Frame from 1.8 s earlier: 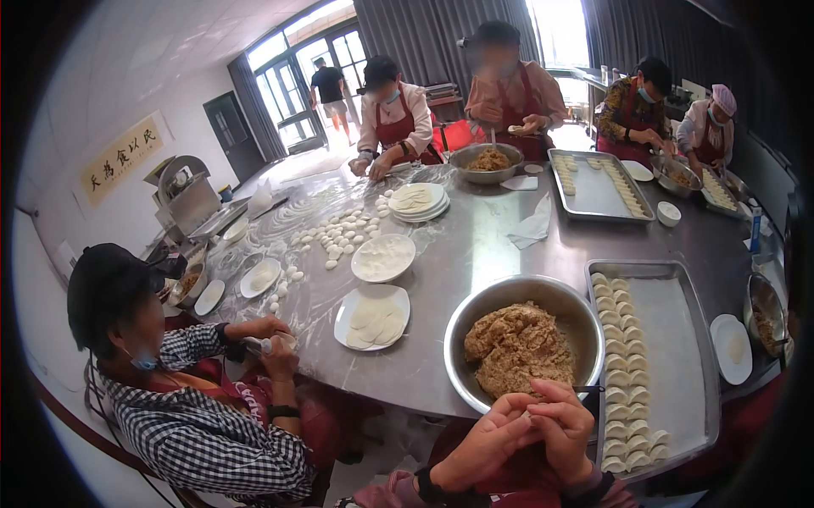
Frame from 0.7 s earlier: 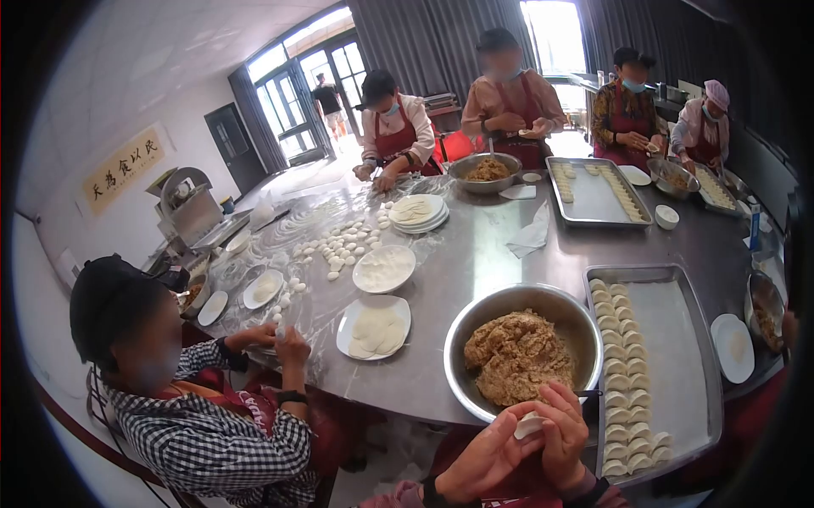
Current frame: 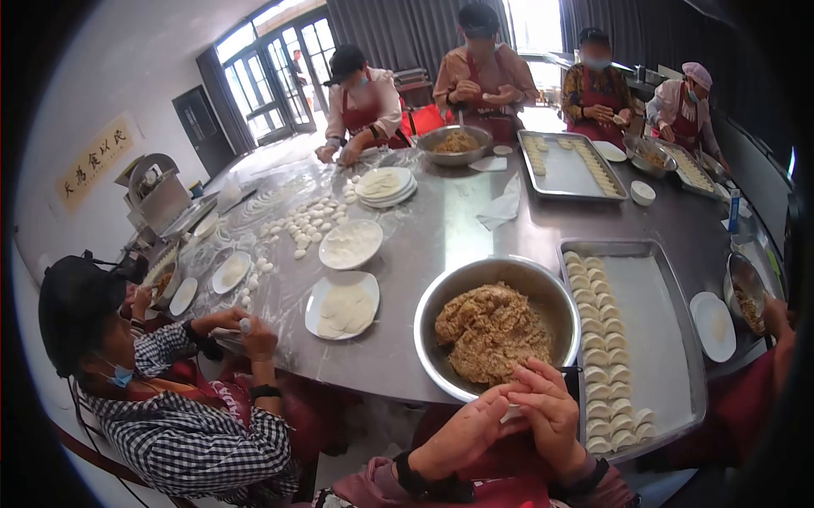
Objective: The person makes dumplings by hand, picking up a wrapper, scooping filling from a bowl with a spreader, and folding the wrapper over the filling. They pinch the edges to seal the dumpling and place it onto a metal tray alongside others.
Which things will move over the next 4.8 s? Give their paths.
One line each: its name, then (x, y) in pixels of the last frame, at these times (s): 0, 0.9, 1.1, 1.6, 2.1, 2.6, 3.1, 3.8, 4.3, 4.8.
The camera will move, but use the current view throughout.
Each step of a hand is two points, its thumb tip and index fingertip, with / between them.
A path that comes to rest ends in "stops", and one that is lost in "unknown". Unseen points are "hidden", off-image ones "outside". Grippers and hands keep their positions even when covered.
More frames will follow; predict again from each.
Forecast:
crescent dumpling: (513, 414) (505, 435) (507, 434) (513, 433) (539, 415) (556, 411) (575, 421) (645, 397) (637, 402) (636, 403)
left hand: (500, 397)/(529, 383) (513, 397)/(532, 414) (515, 400)/(531, 412) (516, 399)/(539, 403) (526, 391)/(554, 388) (537, 383)/(569, 380) (567, 381)/(584, 377) (509, 373)/(530, 369) (501, 371)/(518, 364) (450, 363)/(471, 355)
right hand: (515, 411)/(511, 395) (509, 431)/(508, 423) (508, 437)/(508, 431) (522, 429)/(521, 423) (551, 407)/(546, 397) (574, 402)/(566, 382) (577, 423)/(582, 396) (652, 395)/(653, 387) (647, 401)/(646, 392) (645, 398)/(644, 392)

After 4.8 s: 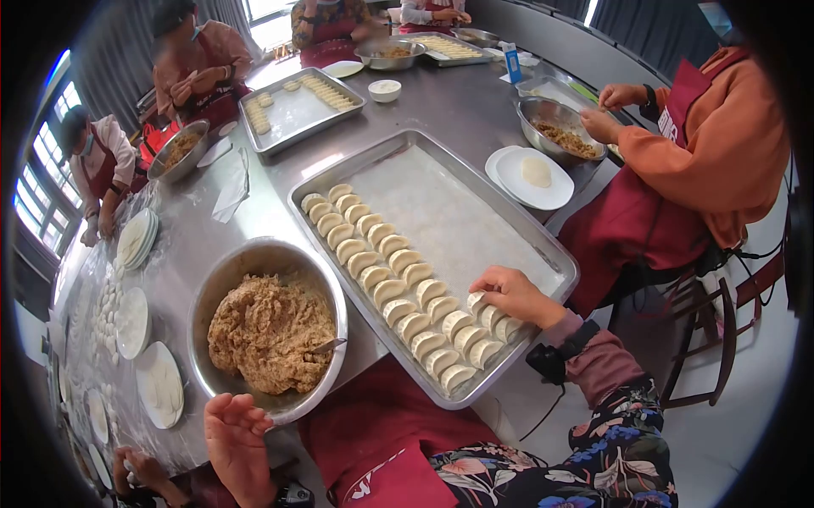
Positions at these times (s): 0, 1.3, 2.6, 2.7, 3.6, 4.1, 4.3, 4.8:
round wrapper / dumpling: hidden (164, 390) (161, 384) (161, 385) (145, 378) (177, 393) (187, 396) (180, 396)
flat metal filling spreader: (328, 345) (328, 345) (331, 348) (334, 348) (305, 354) (302, 343) (305, 307) (297, 326)
left hand: (207, 418)/(222, 395) (148, 394)/(143, 389) (155, 389)/(150, 379) (153, 389)/(149, 381) (127, 389)/(131, 375) (172, 400)/(168, 383) (179, 404)/(174, 384) (164, 416)/(163, 385)
right hand: (480, 298)/(474, 292) (408, 340)/(393, 331) (383, 361)/(374, 350) (381, 360)/(373, 348) (309, 362)/(300, 348) (303, 346)/(304, 339) (310, 314)/(307, 305) (301, 328)/(298, 320)

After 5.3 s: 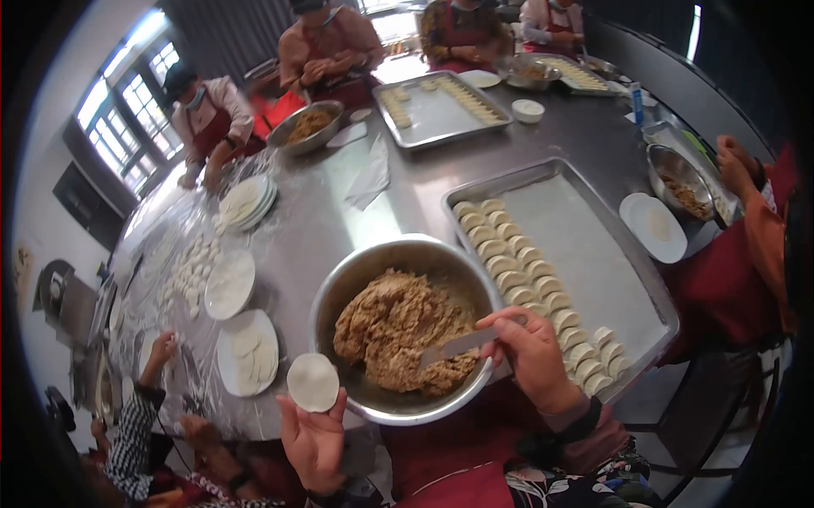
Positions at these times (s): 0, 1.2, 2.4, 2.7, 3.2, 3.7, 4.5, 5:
round wrapper / dumpling: (313, 382) (314, 375) (375, 382) (369, 379) (371, 389) (387, 401) (445, 412) (424, 410)
flat metal filling spreader: (468, 342) (467, 327) (407, 394) (405, 403) (422, 381) (472, 360) (491, 359) (491, 359)
left hand: (274, 397)/(300, 368) (270, 392)/(299, 364) (323, 393)/(363, 360) (316, 390)/(359, 358) (316, 397)/(357, 368) (335, 404)/(378, 378) (457, 429)/(456, 385) (433, 427)/(423, 391)
right hand: (500, 320)/(482, 323) (493, 340)/(484, 330) (464, 431)/(441, 426) (459, 444)/(433, 438) (493, 368)/(474, 362) (497, 365)/(492, 355) (461, 408)/(466, 402) (466, 399)/(465, 384)

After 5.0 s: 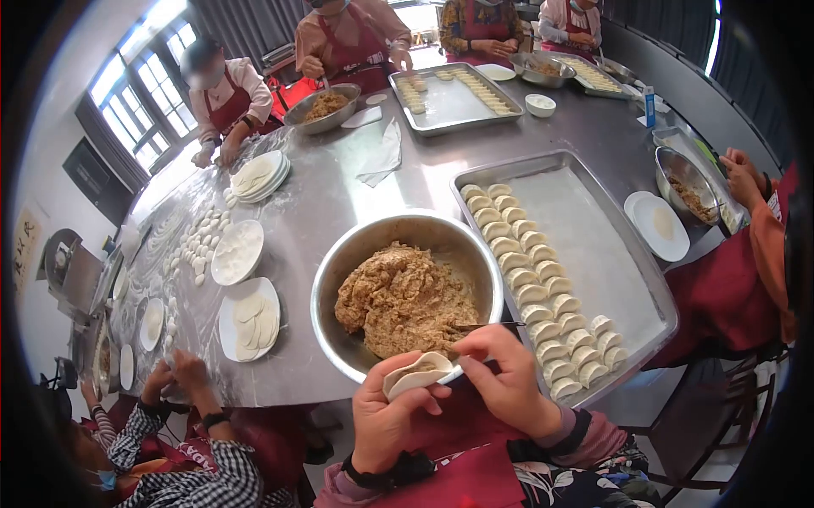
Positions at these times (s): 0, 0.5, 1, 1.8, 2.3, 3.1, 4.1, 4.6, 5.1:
round wrapper / dumpling: (418, 375) (420, 376) (425, 383) (425, 380) (427, 381) (428, 383) (435, 381) (425, 390) (424, 390)
left hand: (426, 391)/(419, 353) (434, 388)/(422, 354) (439, 389)/(433, 360) (429, 387)/(428, 360) (431, 386)/(427, 356) (431, 390)/(427, 359) (430, 385)/(416, 350) (432, 396)/(435, 369) (416, 387)/(414, 357)
right hand: (461, 363)/(461, 347) (442, 382)/(450, 367) (449, 381)/(455, 367) (443, 386)/(450, 376) (448, 381)/(450, 372) (446, 386)/(450, 379) (446, 380)/(451, 371) (433, 389)/(439, 382) (426, 387)/(428, 380)

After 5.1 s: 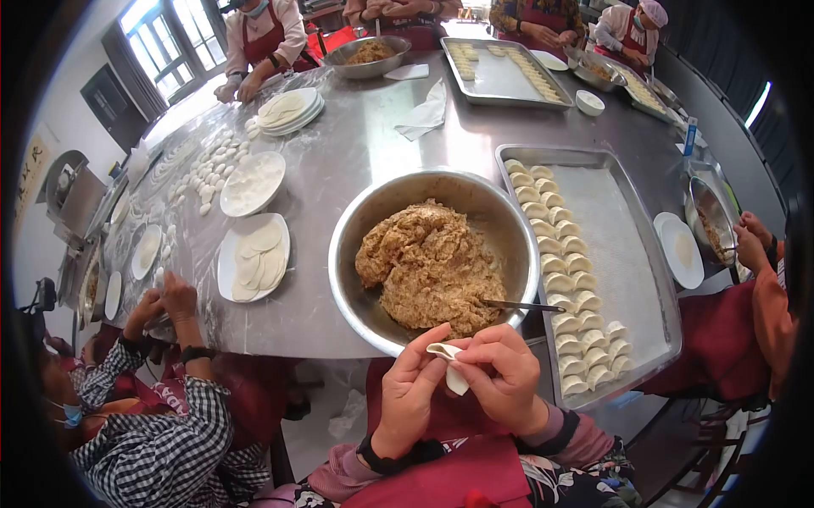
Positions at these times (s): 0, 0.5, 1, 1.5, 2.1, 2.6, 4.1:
round wrapper / dumpling: (452, 364) (458, 369) (455, 371) (461, 366) (461, 379) (476, 392) (454, 374)
left hand: (442, 359)/(444, 326) (451, 369)/(449, 328) (454, 375)/(454, 339) (458, 377)/(446, 328) (453, 379)/(445, 333) (468, 382)/(461, 356) (398, 377)/(449, 341)
right hand: (455, 361)/(462, 354) (459, 360)/(465, 343) (454, 361)/(462, 355) (461, 355)/(466, 347) (451, 378)/(443, 355) (461, 381)/(457, 373) (452, 379)/(448, 342)

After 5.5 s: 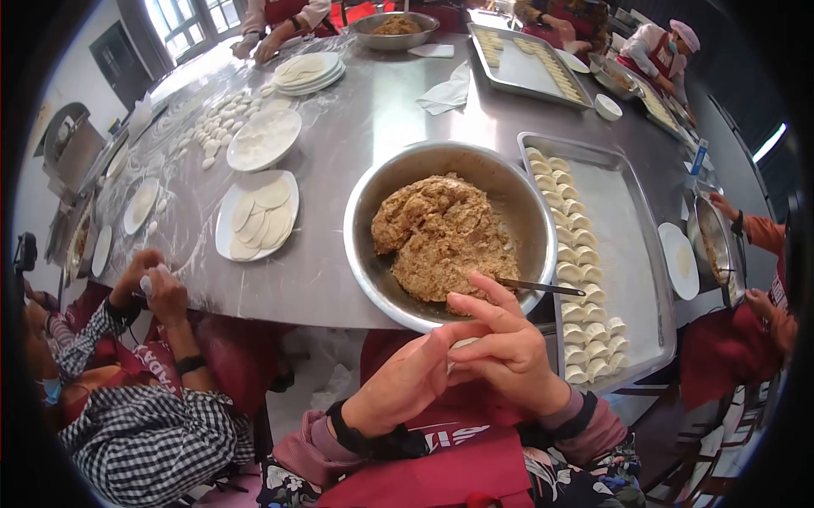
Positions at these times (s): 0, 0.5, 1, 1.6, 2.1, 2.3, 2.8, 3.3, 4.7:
round wrapper / dumpling: (460, 351) (456, 355) (452, 359) (519, 355) (661, 303) (640, 305) (623, 309) (619, 308) (623, 292)
left hand: (433, 325)/(488, 323) (431, 325)/(487, 339) (426, 333)/(479, 332) (439, 327)/(498, 316) (542, 306)/(575, 289) (483, 284)/(521, 269) (432, 275)/(468, 258) (243, 237)/(262, 216) (254, 214)/(251, 203)
right hand: (461, 368)/(451, 353) (445, 376)/(444, 367) (457, 371)/(451, 360) (484, 369)/(491, 325) (646, 309)/(652, 286) (632, 306)/(632, 299) (623, 310)/(622, 298) (623, 309)/(617, 301) (569, 324)/(567, 296)

